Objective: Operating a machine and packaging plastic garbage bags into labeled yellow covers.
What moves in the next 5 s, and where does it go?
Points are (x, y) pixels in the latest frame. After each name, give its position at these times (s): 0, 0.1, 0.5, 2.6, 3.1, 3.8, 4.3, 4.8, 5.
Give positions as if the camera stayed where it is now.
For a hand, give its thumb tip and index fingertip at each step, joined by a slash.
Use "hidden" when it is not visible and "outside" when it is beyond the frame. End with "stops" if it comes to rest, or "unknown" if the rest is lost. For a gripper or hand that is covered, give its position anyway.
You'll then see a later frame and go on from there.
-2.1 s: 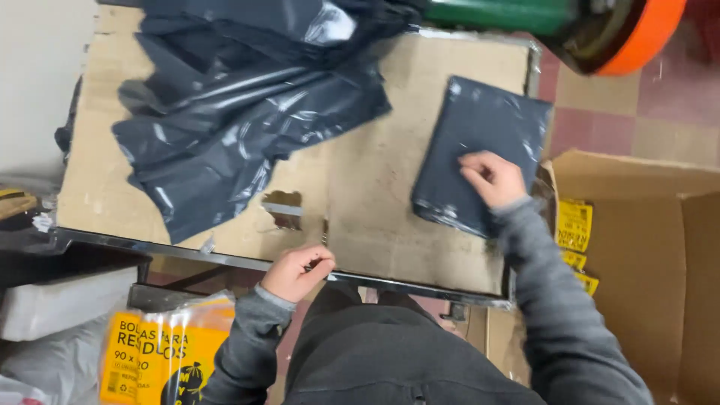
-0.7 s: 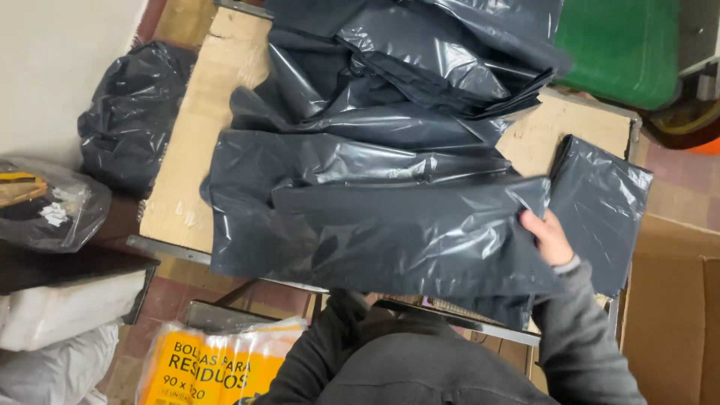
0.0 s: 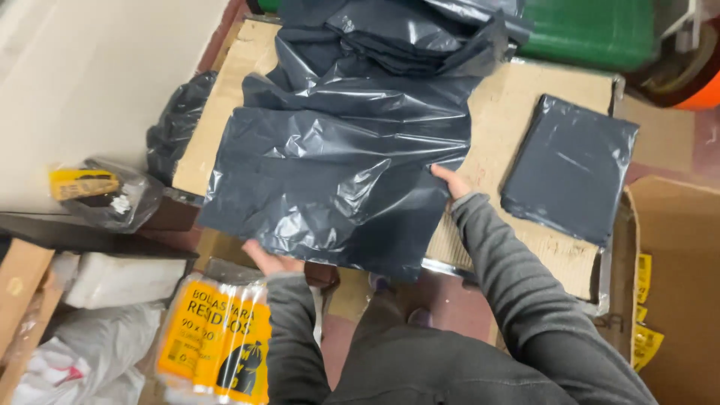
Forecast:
bunch of black garbage bags: (343, 158) (345, 164) (370, 301) (332, 171) (365, 88) (344, 63) (372, 130) (376, 103) (380, 104)
left hand: (248, 238)/(272, 207) (263, 233)/(277, 216) (182, 393)/outside (71, 167)/(56, 163) outside (199, 190)/(193, 176) (242, 226)/(233, 231) (282, 177)/(260, 168) (380, 175)/(377, 141)
right hand: (436, 165)/(428, 170) (431, 184)/(423, 186) (507, 331)/(481, 271) (628, 85)/(634, 79) unknown

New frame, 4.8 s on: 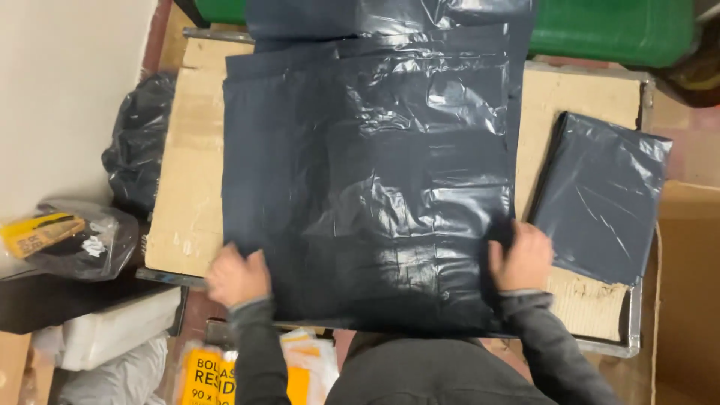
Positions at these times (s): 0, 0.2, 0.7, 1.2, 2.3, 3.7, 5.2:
bunch of black garbage bags: (371, 186) (376, 181) (376, 182) (371, 176) (380, 211) (360, 201) (437, 220)
left hand: (268, 248)/(240, 242) (379, 230)/(372, 191) (359, 142)/(342, 112) (362, 133)/(358, 121) (252, 155)/(243, 131) (307, 249)/(292, 222) (368, 226)/(358, 225)
right hand: (484, 244)/(503, 222) (412, 239)/(415, 205) (470, 94)/(497, 79) (491, 78)/(502, 66) (494, 136)/(485, 121) (412, 240)/(419, 203) (441, 284)/(430, 272)

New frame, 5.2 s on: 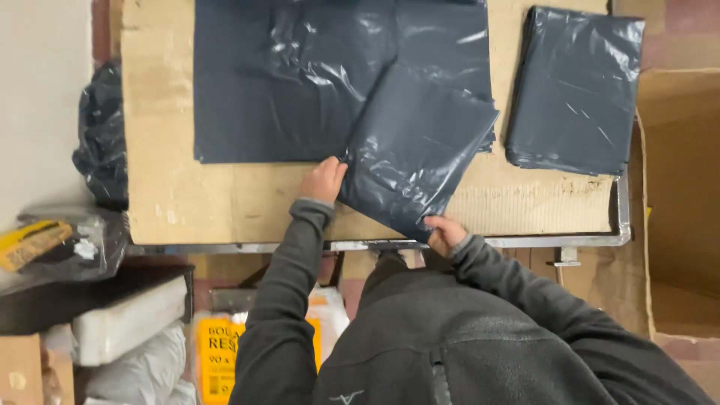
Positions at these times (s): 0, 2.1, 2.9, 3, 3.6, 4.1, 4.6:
bunch of black garbage bags: (414, 149) (425, 135) (472, 188) (472, 187) (449, 178) (452, 176) (459, 166)
yellow labeled plastic cover: (236, 358) (191, 374) (275, 83) (284, 82) (289, 89) (291, 95) (294, 99)
left hand: (346, 168)/(337, 170) (161, 399)/outside (340, 126)/(336, 112) (343, 127)/(334, 114) (342, 133)/(340, 132) (357, 137)/(345, 127) (345, 135)/(344, 127)
right hand: (428, 212)/(416, 203) (476, 107)/(474, 104) (533, 188)/(526, 173) (536, 192)/(530, 176) (509, 181)/(501, 170) (516, 177)/(510, 164) (519, 164)/(513, 148)

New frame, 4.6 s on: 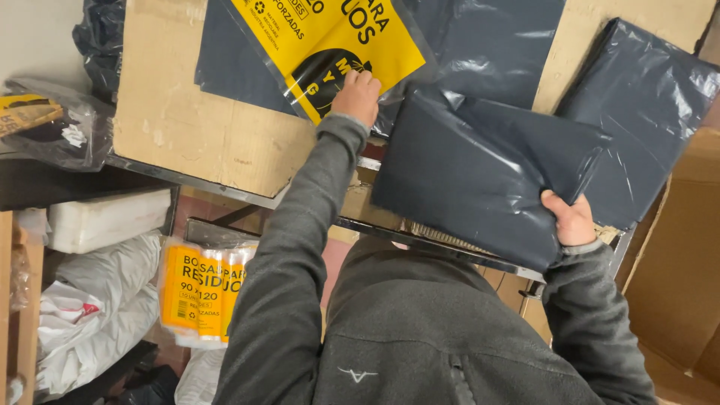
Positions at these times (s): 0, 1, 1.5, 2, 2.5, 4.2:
bunch of black garbage bags: (484, 174) (455, 156) (429, 170) (385, 129) (356, 162) outside
yellow labeled plastic cover: (332, 45) (313, 56) (300, 61) (294, 54) (320, 46) outside
left hand: (375, 103)/(377, 93) (337, 124)/(338, 91) (321, 128)/(318, 125) (306, 136)/(303, 128) (284, 152)/(287, 138) (576, 380)/(584, 375)
right hand: (548, 194)/(548, 174) (522, 160)/(518, 149) (496, 158)/(489, 148) (467, 164)/(464, 170) (411, 103)/(412, 104) outside

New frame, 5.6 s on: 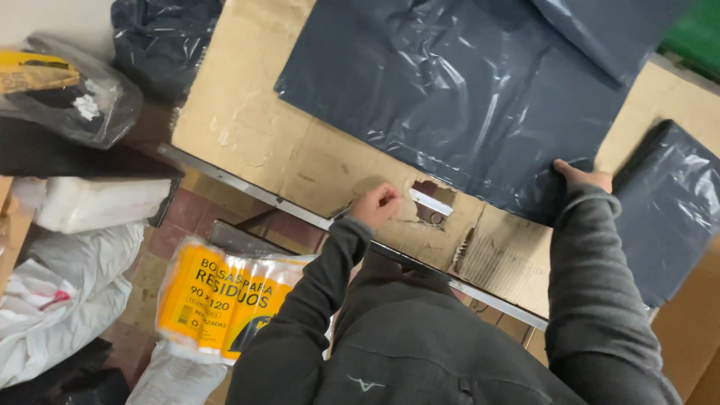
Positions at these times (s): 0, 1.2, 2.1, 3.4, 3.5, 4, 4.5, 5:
bunch of black garbage bags: (461, 90) (451, 106) (526, 216) (465, 128) (471, 118) (453, 120) (468, 104) (447, 152)
left hand: (398, 200)/(397, 199) (429, 174)/(433, 195) (295, 140)/(299, 100) (301, 181)/(287, 170) (392, 174)/(385, 151) (440, 81)/(431, 40) (463, 44)/(463, 19) (305, 10)/(302, 11)
right hand: (560, 161)/(601, 174) (571, 201)/(574, 193) outside (546, 259)/(569, 244) (492, 233)/(505, 205) (584, 83)/(623, 66) (629, 61)/(638, 52) (621, 142)/(608, 138)

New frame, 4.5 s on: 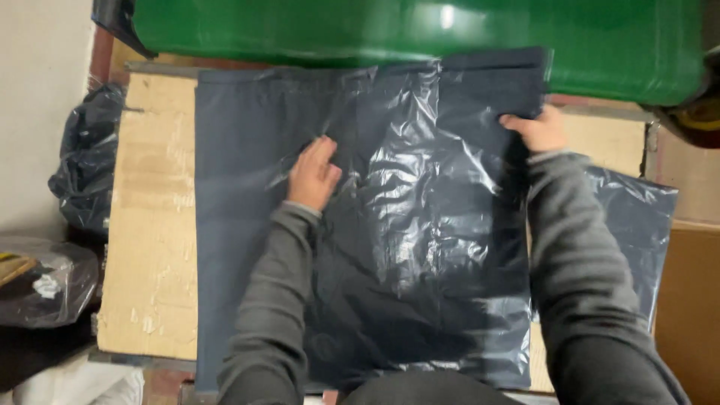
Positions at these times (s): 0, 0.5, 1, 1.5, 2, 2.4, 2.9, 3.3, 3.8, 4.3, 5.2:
bunch of black garbage bags: (366, 219) (370, 260) (379, 263) (349, 261) (356, 278) (358, 275) (361, 210) (356, 210) (360, 209) (348, 210) (354, 244)
left hand: (339, 169)/(332, 145) (191, 175)/(194, 169) (247, 187)/(247, 162) (142, 241)/(130, 240) (225, 351)/(226, 340) (235, 329)/(236, 320) (210, 178)/(185, 148) (273, 228)/(252, 173) (251, 189)/(238, 171) (166, 184)/(163, 178) (292, 244)/(255, 214)
right hand: (506, 121)/(511, 108) (534, 192)/(519, 193) (488, 191)/(482, 163) (528, 200)/(538, 198) (493, 317)/(482, 295) (484, 296)/(485, 294) unknown

